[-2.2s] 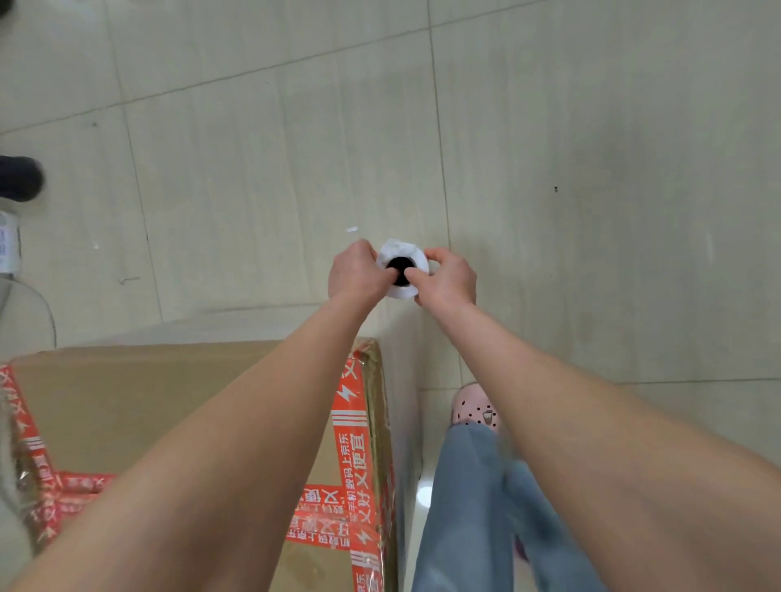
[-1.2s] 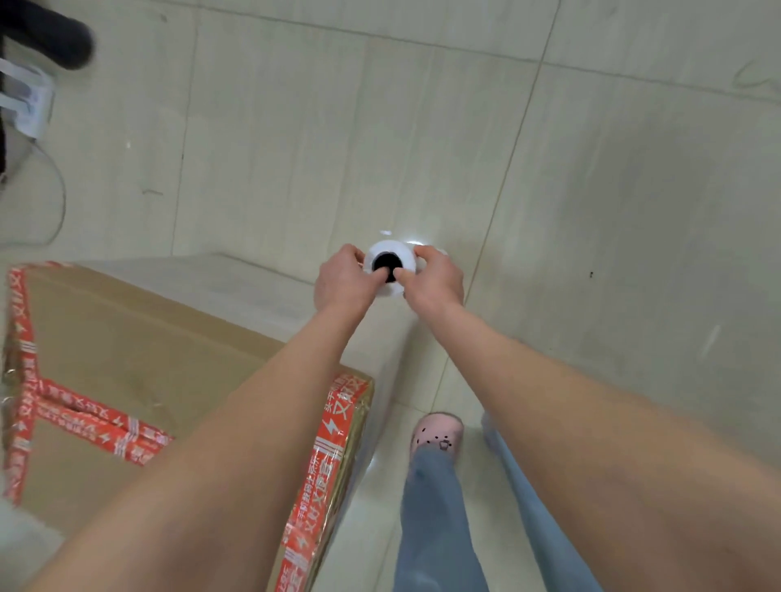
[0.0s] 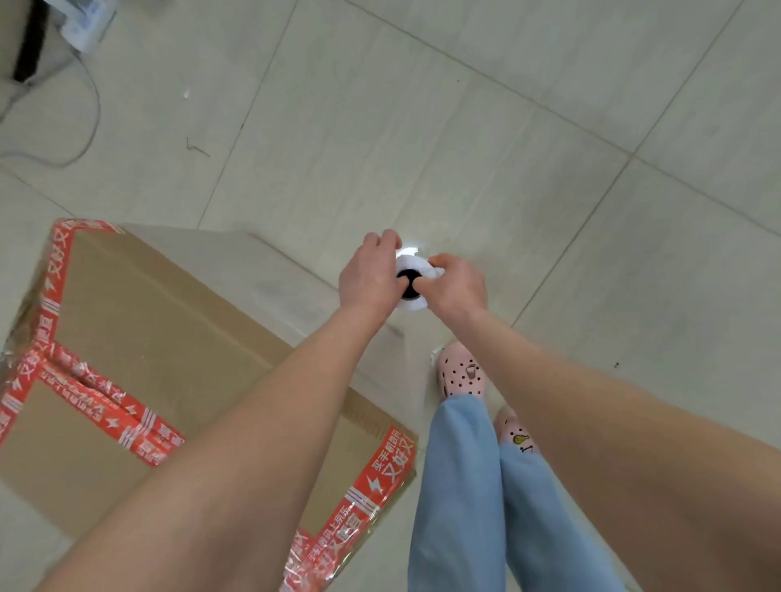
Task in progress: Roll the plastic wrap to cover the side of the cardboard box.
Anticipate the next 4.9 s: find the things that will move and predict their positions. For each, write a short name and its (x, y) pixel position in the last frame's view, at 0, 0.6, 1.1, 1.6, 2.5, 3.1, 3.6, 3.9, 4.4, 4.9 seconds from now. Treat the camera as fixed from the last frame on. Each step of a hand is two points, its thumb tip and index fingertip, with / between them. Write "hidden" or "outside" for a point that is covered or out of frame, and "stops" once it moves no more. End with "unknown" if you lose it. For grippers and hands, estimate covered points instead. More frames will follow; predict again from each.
roll of clear plastic wrap: (412, 282) (361, 242) (361, 236) (286, 204) (267, 206) (221, 197) (219, 181) (180, 171) (186, 179) (150, 160)
left hand: (398, 272)/(393, 247) (355, 247)/(346, 257) (337, 221)/(343, 214) (278, 217)/(267, 221) (243, 206)/(253, 193) (215, 209)/(221, 223) (198, 178)/(206, 173) (173, 184)/(173, 188) (173, 177)/(177, 168) (127, 171)/(135, 166)
right hand: (422, 281)/(428, 259) (375, 237)/(383, 221) (363, 230)/(366, 216) (285, 192)/(310, 179) (264, 193)/(269, 183) (215, 190)/(233, 175) (207, 170)/(212, 164) (168, 161)/(189, 149) (177, 168)/(183, 163) (131, 159)/(166, 144)

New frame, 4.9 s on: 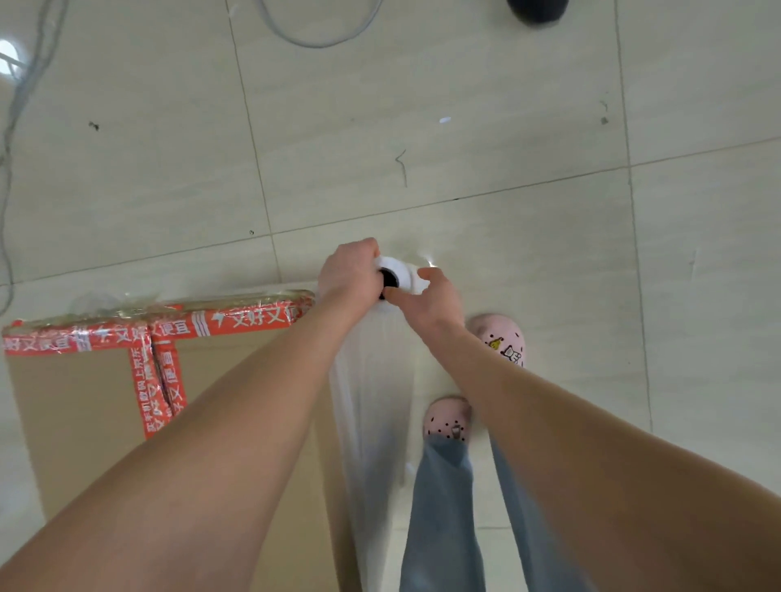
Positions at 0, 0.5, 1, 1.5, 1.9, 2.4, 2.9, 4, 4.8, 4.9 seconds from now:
roll of clear plastic wrap: (394, 280) (377, 259) (338, 221) (347, 227) (324, 203) (314, 178) (264, 179) (209, 166) (143, 174) (141, 174)
left hand: (368, 269)/(375, 259) (366, 246)/(374, 236) (317, 218)/(317, 222) (328, 217)/(323, 198) (307, 200)/(300, 202) (293, 159)/(291, 153) (254, 179)/(240, 170) (193, 166)/(187, 163) (125, 182)/(125, 178) (124, 184)/(123, 181)
right hand: (386, 285)/(416, 268) (381, 255)/(387, 233) (341, 223)/(344, 215) (339, 226)/(350, 208) (333, 198)/(347, 181) (318, 170)/(320, 155) (268, 169)/(269, 155) (198, 154)/(208, 139) (144, 162)/(144, 154) (139, 161)/(135, 154)

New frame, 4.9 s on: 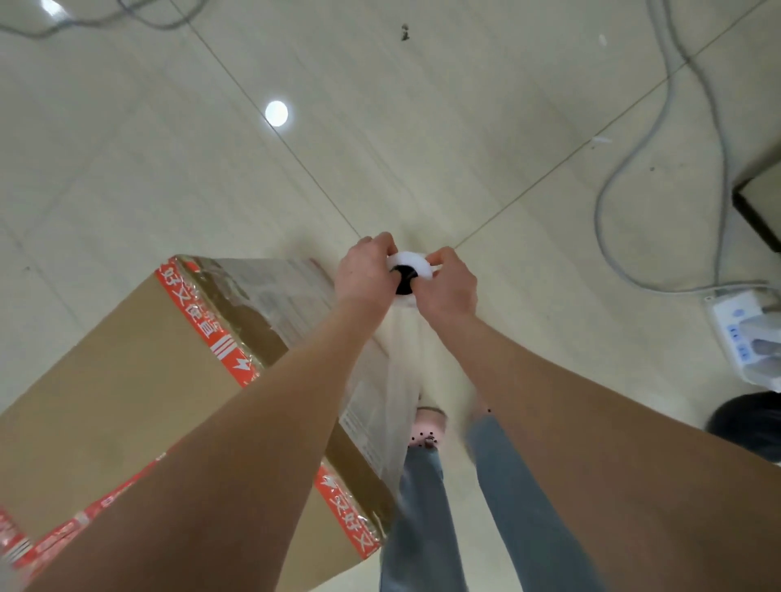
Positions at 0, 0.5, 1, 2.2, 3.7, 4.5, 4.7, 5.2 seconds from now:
roll of clear plastic wrap: (406, 278) (415, 273) (356, 221) (319, 191) (213, 156) (195, 150) (165, 131) (136, 113)
left hand: (386, 265)/(387, 253) (400, 258)/(405, 238) (350, 226)/(336, 229) (306, 175)/(308, 168) (208, 166)/(202, 169) (185, 158)/(197, 157) (161, 144)/(166, 149) (139, 126)/(142, 124)
right hand: (419, 278)/(422, 262) (418, 269)/(424, 258) (366, 218)/(381, 198) (319, 184)/(319, 165) (201, 132)/(221, 122) (194, 133)/(196, 131) (159, 107)/(177, 103) (140, 101)/(143, 106)

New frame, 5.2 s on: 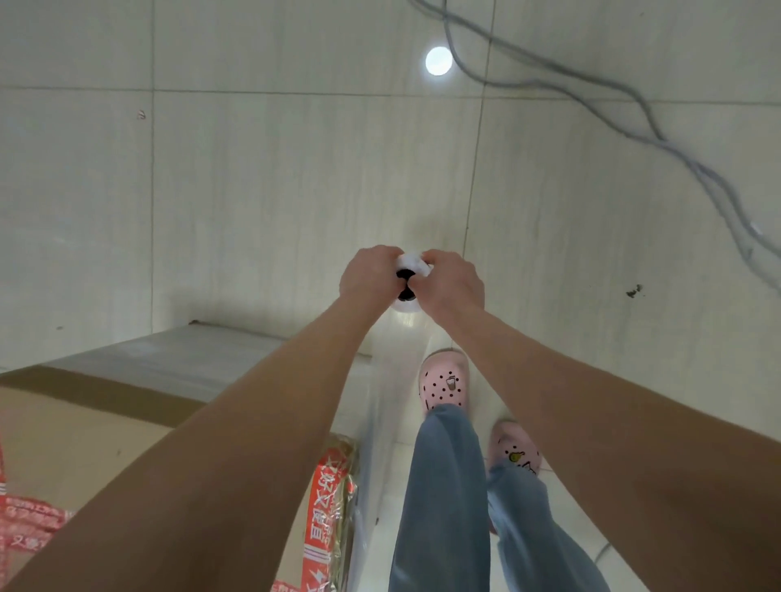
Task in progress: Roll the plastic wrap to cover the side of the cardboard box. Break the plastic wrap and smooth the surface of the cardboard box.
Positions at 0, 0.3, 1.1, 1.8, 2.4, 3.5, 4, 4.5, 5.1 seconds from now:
roll of clear plastic wrap: (408, 283) (412, 252) (438, 216) (435, 208) (447, 206) (471, 244) (461, 235) (468, 249) (476, 259)
left hand: (395, 276)/(399, 278) (397, 249)/(390, 261) (429, 214)/(417, 226) (430, 213)/(408, 198) (429, 272)/(396, 246) (430, 240)/(392, 215) (435, 234)/(407, 223) (404, 260)/(406, 252) (419, 269)/(424, 267)
right hand: (422, 283)/(415, 267) (426, 239)/(422, 218) (439, 213)/(455, 196) (444, 201)/(446, 177) (475, 226)/(492, 175) (456, 263)/(434, 188) (435, 221)/(420, 197) (446, 239)/(446, 215) (453, 270)/(417, 233)

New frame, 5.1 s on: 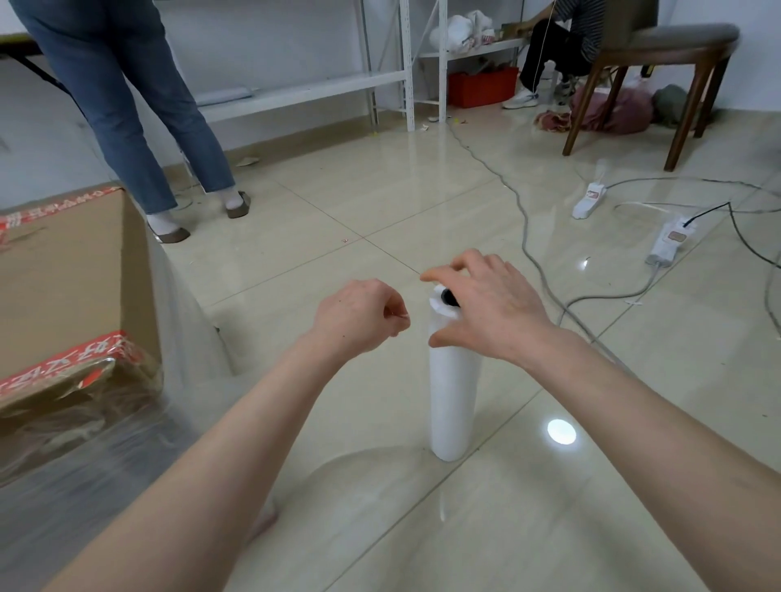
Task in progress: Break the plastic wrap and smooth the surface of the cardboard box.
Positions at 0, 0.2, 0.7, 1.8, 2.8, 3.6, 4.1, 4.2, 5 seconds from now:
roll of clear plastic wrap: (454, 376) (454, 379) (453, 380) (467, 386) (467, 383) (463, 384) (468, 380) stops
left hand: (397, 317)/(402, 326) (394, 318)/(401, 325) (433, 335)/(415, 269) (421, 309)/(426, 315) (427, 306)/(426, 311) (422, 348)/(411, 328) (429, 344)/(405, 356) (426, 344)/(407, 353) (415, 385)/(419, 353)
right hand: (423, 336)/(420, 273) (424, 318)/(414, 292) (431, 321)/(434, 269) (451, 326)/(445, 278) (436, 306)/(431, 313) (437, 306)/(426, 274) (445, 352)/(435, 363) (446, 355)/(432, 363) (433, 369)/(426, 370)

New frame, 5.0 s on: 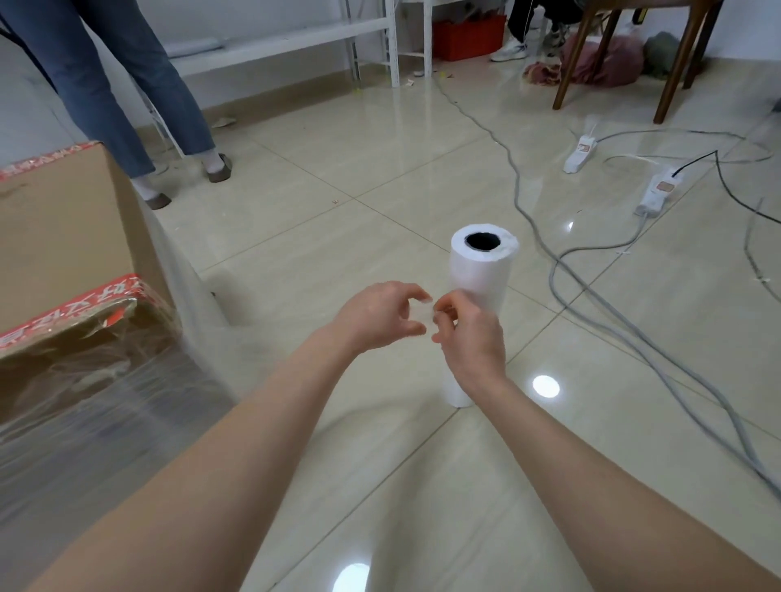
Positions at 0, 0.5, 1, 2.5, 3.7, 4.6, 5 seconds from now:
roll of clear plastic wrap: (472, 315) (471, 315) (461, 312) (461, 312) (457, 309) (454, 317) (454, 306)
left hand: (425, 325)/(427, 296) (427, 308)/(425, 314) (417, 317)/(417, 322) (424, 313)/(413, 325) (352, 289)/(349, 274) (417, 335)/(413, 339) (423, 342)/(426, 334)
right hand: (442, 310)/(435, 311) (443, 316)/(425, 303) (434, 312)/(422, 325) (443, 320)/(433, 329) (428, 325)/(427, 331) (457, 355)/(476, 350) (438, 356)/(450, 355)

